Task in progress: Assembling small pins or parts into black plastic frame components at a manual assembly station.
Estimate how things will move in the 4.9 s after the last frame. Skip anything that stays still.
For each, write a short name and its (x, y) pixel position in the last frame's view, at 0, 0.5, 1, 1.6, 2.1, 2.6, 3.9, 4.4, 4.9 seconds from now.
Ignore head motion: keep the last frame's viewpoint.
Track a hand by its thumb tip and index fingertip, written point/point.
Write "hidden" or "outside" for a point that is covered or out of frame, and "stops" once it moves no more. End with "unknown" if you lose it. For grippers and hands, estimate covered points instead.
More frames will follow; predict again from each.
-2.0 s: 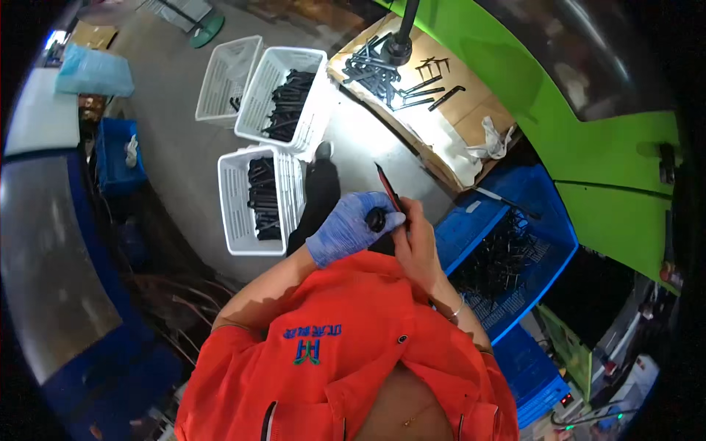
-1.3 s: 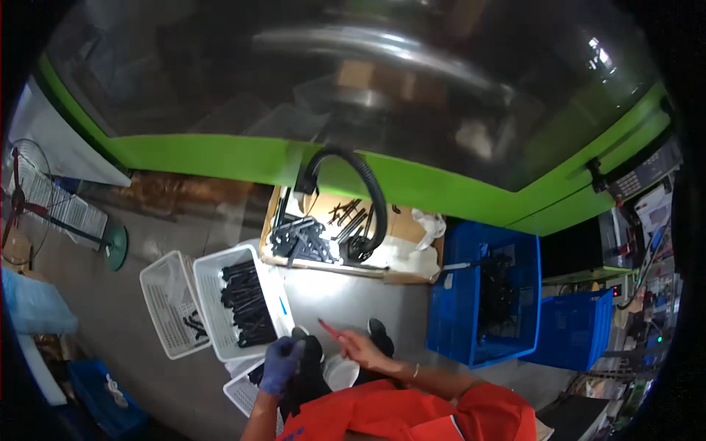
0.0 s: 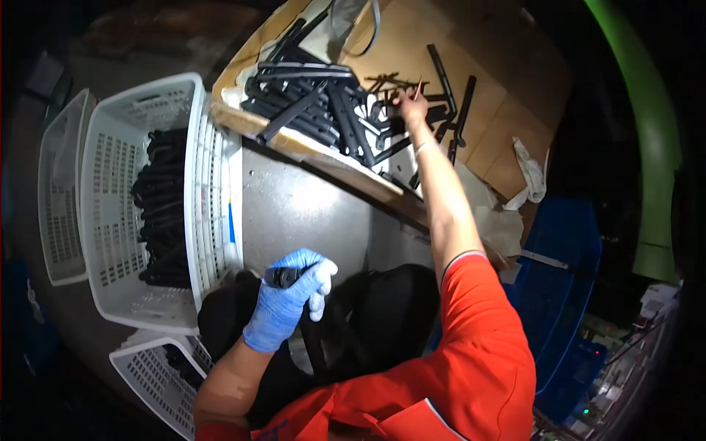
red utility knife: (418, 92) (446, 129) hidden hidden hidden hidden (456, 207) (437, 204) (424, 228)
bent black plastic tube: (300, 306) (294, 311) (276, 292) outside outside hidden (366, 307) (347, 314) (357, 312)
left hand: (325, 269)/(330, 272) (301, 230)/(305, 232) (288, 210)/(288, 221) outside unknown
right hand: (401, 88)/(403, 91) (422, 142)/(425, 143) (580, 323)/(577, 321) unknown

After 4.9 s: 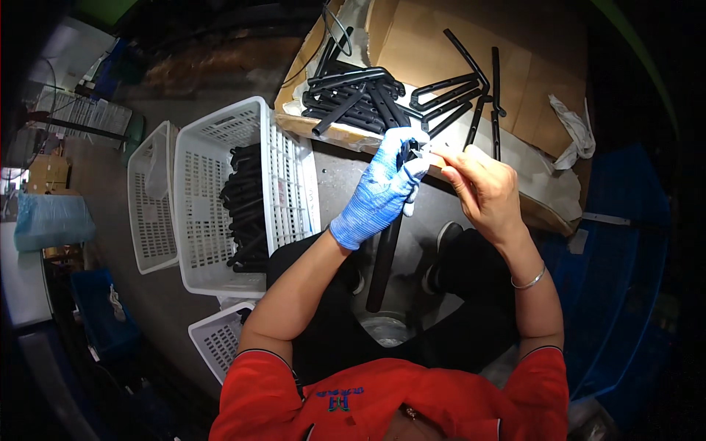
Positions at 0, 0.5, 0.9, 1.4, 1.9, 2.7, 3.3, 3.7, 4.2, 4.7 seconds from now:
red utility knife: (437, 158) (433, 162) (426, 164) (421, 166) (422, 167) (421, 169) (421, 170) (427, 158) (451, 143) (440, 174)
bent black plastic tube: (389, 232) (385, 234) (375, 233) (372, 235) (371, 236) (372, 237) (369, 239) (372, 237) (379, 242) (415, 197)
left hand: (426, 159)/(421, 136) (426, 162)/(421, 147) (417, 164)/(408, 153) (413, 165)/(407, 153) (412, 167)/(406, 154) (414, 169)/(407, 157) (413, 167)/(406, 157) (412, 171)/(405, 159) (418, 180)/(414, 163) (413, 186)/(406, 158)
right hand: (448, 169)/(441, 152) (444, 173)/(439, 155) (435, 175)/(431, 159) (431, 178)/(427, 160) (432, 179)/(426, 161) (433, 180)/(427, 163) (431, 178)/(427, 163) (433, 168)/(430, 157) (420, 160)/(417, 150) (423, 177)/(407, 158)

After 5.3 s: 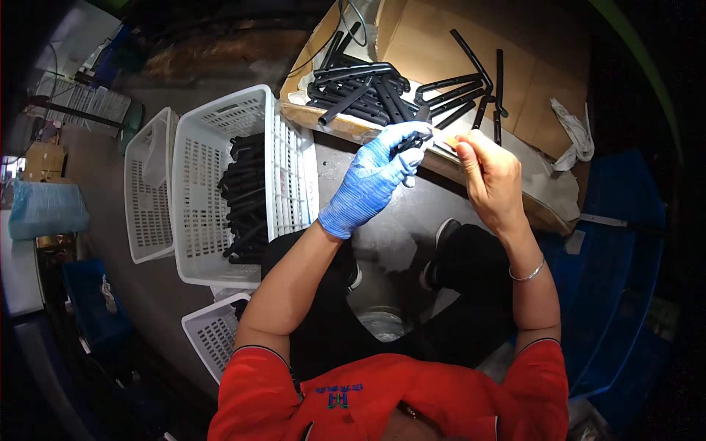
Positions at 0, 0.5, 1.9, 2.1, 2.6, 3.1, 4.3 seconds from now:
red utility knife: (448, 141) (446, 153) (441, 155) (472, 113) (504, 109) (474, 128) (451, 161)
bent black plastic tube: (415, 130) (418, 127) (410, 121) (418, 126) (418, 131) (371, 117) (369, 110)
left hand: (418, 153)/(426, 132) (423, 157)/(427, 133) (415, 144)/(416, 135) (381, 126)/(397, 139) (335, 102)/(367, 141) (315, 93)/(323, 83) (373, 114)/(377, 97)
right hand: (460, 146)/(462, 144) (448, 160)/(455, 155) (445, 159)/(453, 155) (462, 131)/(464, 139) (492, 114)/(483, 113) (457, 148)/(453, 138) (415, 176)/(422, 155)

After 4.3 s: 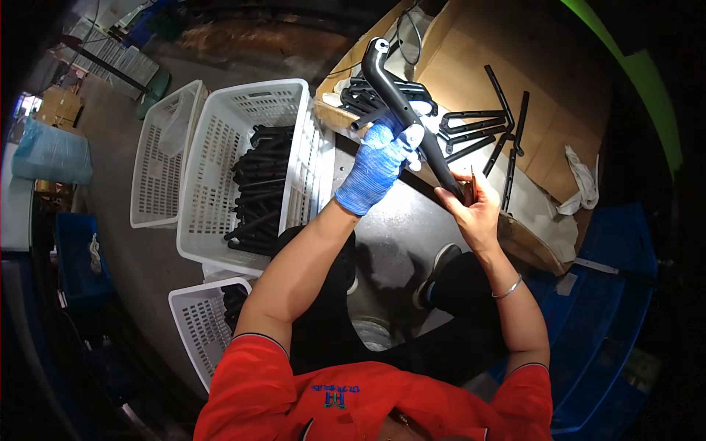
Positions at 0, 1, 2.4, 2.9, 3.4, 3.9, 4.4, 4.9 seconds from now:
red utility knife: (473, 185) (474, 185) (504, 148) (507, 203) (537, 193) (514, 188) (514, 190) (519, 159)
bent black plastic tube: (410, 123) (410, 121) (186, 309) hidden hidden hidden hidden hidden
bent black plastic tube: (509, 181) (509, 181) (509, 181) (509, 181) (509, 181) (511, 174) (497, 181) (511, 151)
left hand: (417, 128)/(421, 114) (419, 130)/(422, 116) (173, 300)/(179, 298) (259, 344)/(268, 345) (307, 236)/(311, 220) (438, 223)/(440, 215) (442, 179)/(449, 179) (472, 199)/(475, 183)
right hand: (439, 192)/(449, 175) (442, 193)/(448, 175) (485, 154)/(480, 144) (493, 204)/(487, 196) (522, 185)/(521, 190) (504, 190)/(510, 191) (518, 184)/(510, 165) (493, 153)/(493, 140)

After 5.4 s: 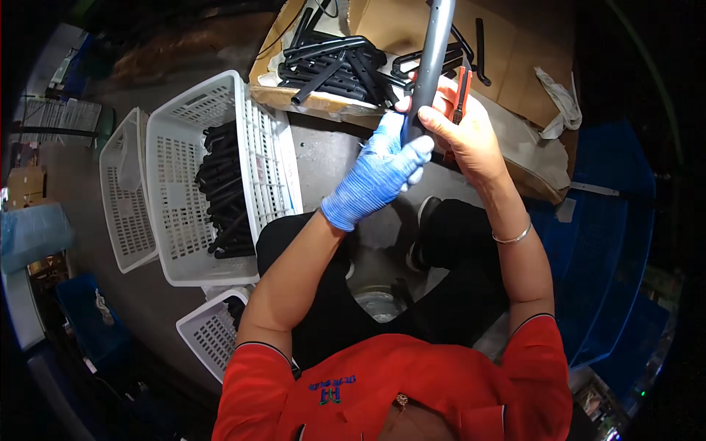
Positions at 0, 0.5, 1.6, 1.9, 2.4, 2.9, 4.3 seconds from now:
red utility knife: (461, 94) (456, 90) (421, 126) (419, 126) (434, 115) (455, 97) (403, 119)
bent black plastic tube: (429, 66) (416, 65) (400, 65) (400, 65) (405, 70) (427, 66) (387, 61)
left hand: (428, 140)/(430, 134) (412, 136)/(420, 127) (405, 145)/(406, 127) (403, 149)/(401, 130) (418, 150)/(408, 118) (415, 143)/(404, 112) (395, 120)/(391, 107)
right hand: (424, 105)/(416, 85) (416, 111)/(411, 87) (427, 144)/(424, 132) (425, 144)/(424, 133) (407, 129)/(411, 117) (425, 109)/(426, 91) (436, 140)/(401, 116)

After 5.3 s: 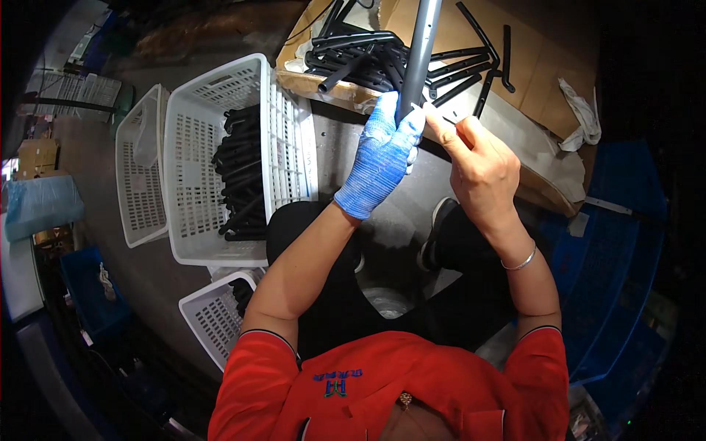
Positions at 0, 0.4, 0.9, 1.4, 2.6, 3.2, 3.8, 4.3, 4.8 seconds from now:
red utility knife: (432, 117) (488, 103) (468, 113) (540, 93) (489, 96) (445, 116) (444, 121) stops
bent black plastic tube: (419, 55) (432, 67) (450, 77) (485, 110) (408, 195) (394, 194) (389, 196) (395, 197) (390, 198)
left hand: (420, 112)/(416, 109) (398, 100)/(418, 123) (423, 130)/(420, 136) (457, 159)/(448, 145) (454, 124)/(450, 99) (436, 121)/(432, 108) (438, 122)/(427, 120) stops
right hand: (462, 141)/(431, 115) (467, 106)/(463, 94) (434, 123)/(437, 102) (520, 75)/(522, 70) (467, 101)/(453, 97) (455, 130)/(445, 108) (453, 133)/(446, 113) stops

